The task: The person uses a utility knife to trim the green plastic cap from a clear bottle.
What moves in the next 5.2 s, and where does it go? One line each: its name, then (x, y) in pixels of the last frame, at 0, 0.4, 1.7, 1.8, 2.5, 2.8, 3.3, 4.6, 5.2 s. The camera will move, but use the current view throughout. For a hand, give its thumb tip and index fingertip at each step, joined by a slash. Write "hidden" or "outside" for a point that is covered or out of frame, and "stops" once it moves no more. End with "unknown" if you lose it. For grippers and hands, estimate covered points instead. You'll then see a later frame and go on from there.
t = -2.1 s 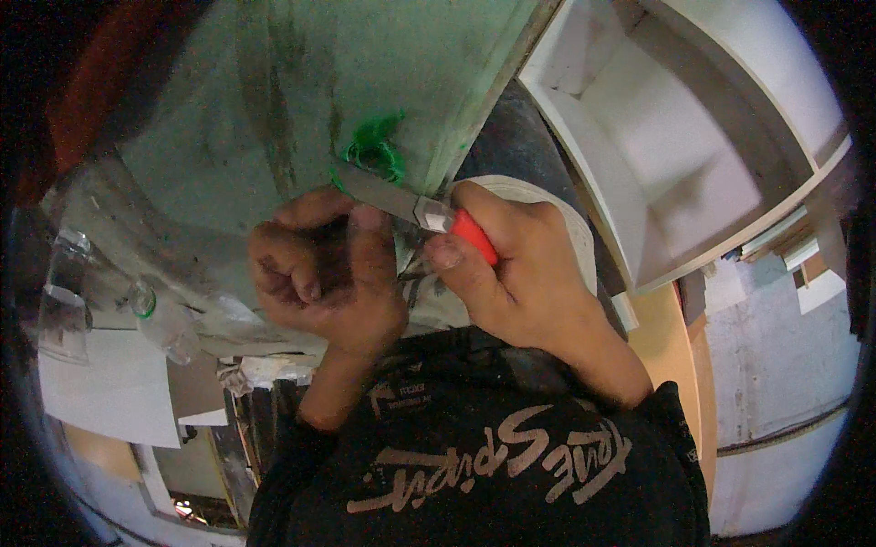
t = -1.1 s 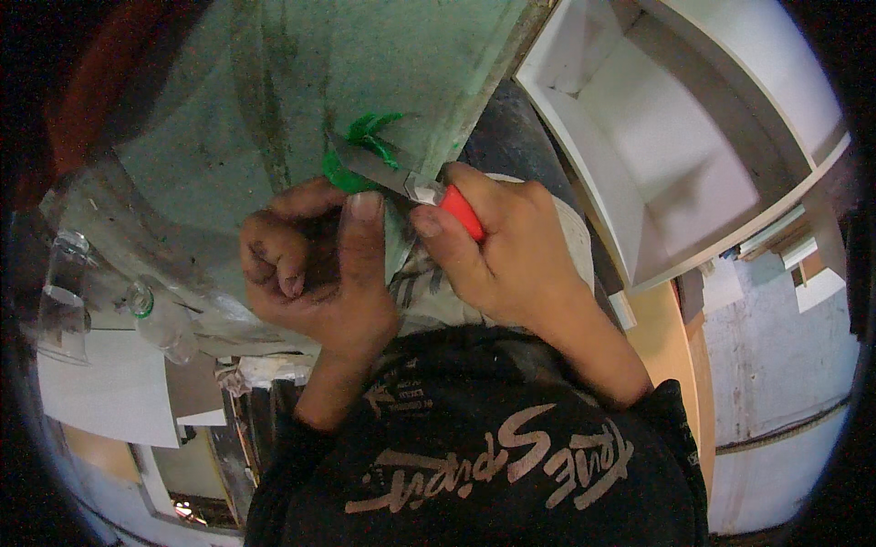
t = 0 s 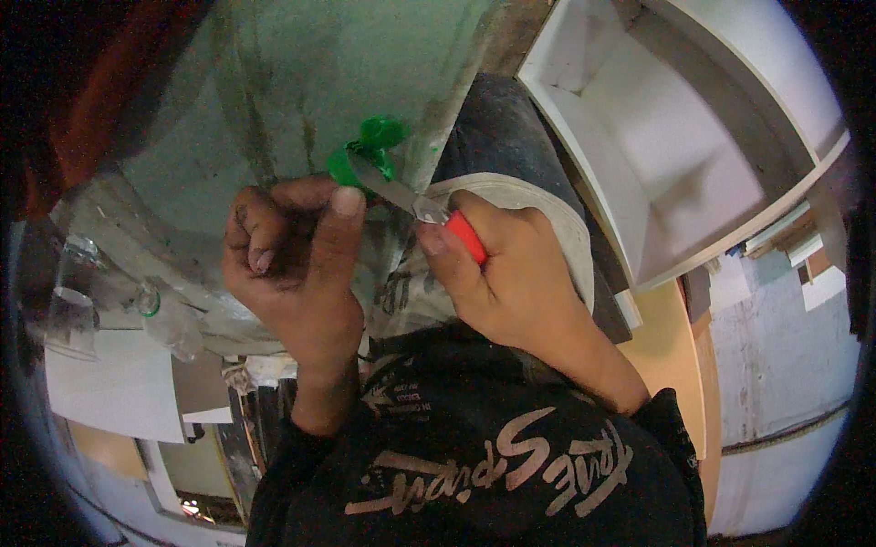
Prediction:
red utility knife: (434, 213) (430, 208) (426, 207) (422, 206) (422, 171) (436, 144) (503, 468) outside (318, 494)
green plastic bottle cap: (360, 167) (356, 164) (362, 172) (360, 172) (350, 220) (331, 361) (345, 501) outside (314, 462)
green plastic cap top disc: (382, 131) (379, 135) (391, 132) (390, 135) (408, 97) stops
left hand: (345, 194)/(292, 249) (347, 193)/(278, 248) (354, 200)/(285, 251) (350, 197)/(285, 249) (308, 252)/(264, 252) (304, 413)/(242, 363) (334, 507)/(288, 493) outside (301, 446)/(283, 442)
right hand: (410, 246)/(453, 238) (405, 232)/(446, 234) (404, 234)/(434, 240) (402, 227)/(434, 234) (398, 202)/(444, 199) (435, 190)/(492, 188) (489, 522)/(497, 428) outside (350, 473)/(311, 493)

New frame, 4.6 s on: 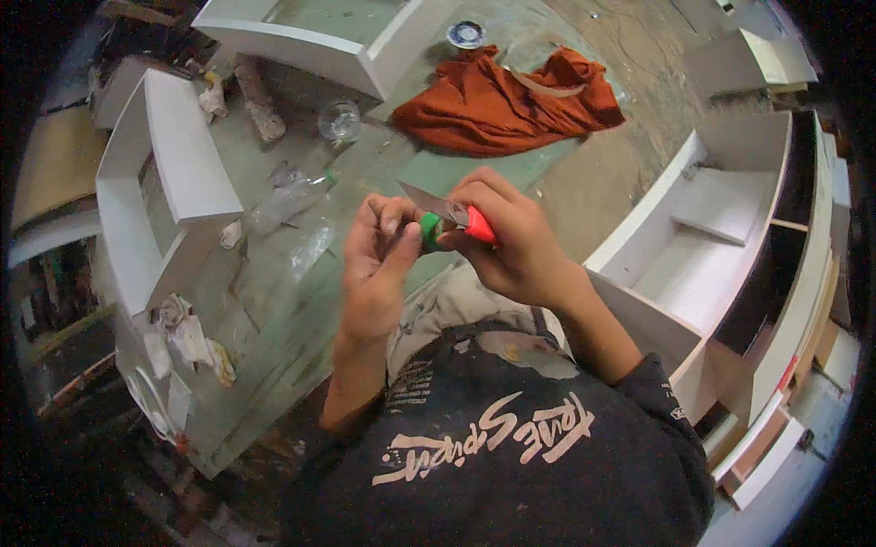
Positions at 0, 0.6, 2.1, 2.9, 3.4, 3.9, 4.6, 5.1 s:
red utility knife: (463, 217) (397, 227) (430, 308) (409, 335) (406, 348) (407, 363) (405, 376) (399, 383)
green plastic bottle cap: (433, 232) (377, 244) (304, 313) (312, 332) (325, 324) (322, 331) (321, 342) (319, 343)
left hand: (421, 230)/(392, 233) (376, 239)/(344, 246) (303, 334)/(259, 327) (311, 393)/(260, 319) (325, 370)/(315, 290) (323, 379)/(297, 307) (324, 388)/(301, 326) (321, 389)/(297, 330)
right hand: (450, 244)/(453, 203) (391, 257)/(387, 229) (442, 324)/(430, 321) (411, 351)/(425, 347) (405, 341)/(434, 381) (401, 342)/(429, 398) (399, 351)/(427, 412) (392, 356)/(418, 419)

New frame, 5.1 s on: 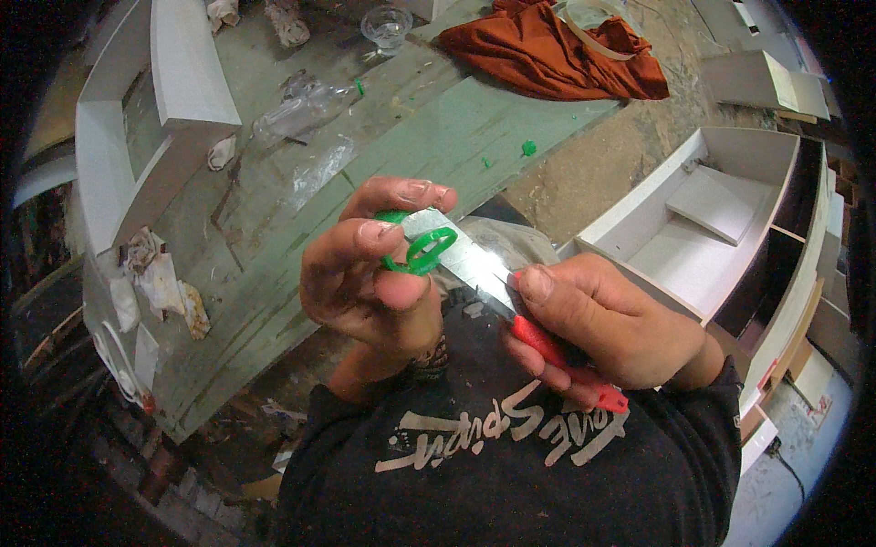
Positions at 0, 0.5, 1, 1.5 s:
green plastic bottle cap: (413, 242) (416, 245) (421, 237) (424, 227)
left hand: (412, 322)/(366, 223) (420, 327)/(376, 239) (426, 326)/(377, 250) (452, 301)/(385, 246)
right hand: (519, 271)/(533, 367) (515, 274)/(528, 382) (522, 266)/(539, 389) (523, 258)/(544, 382)

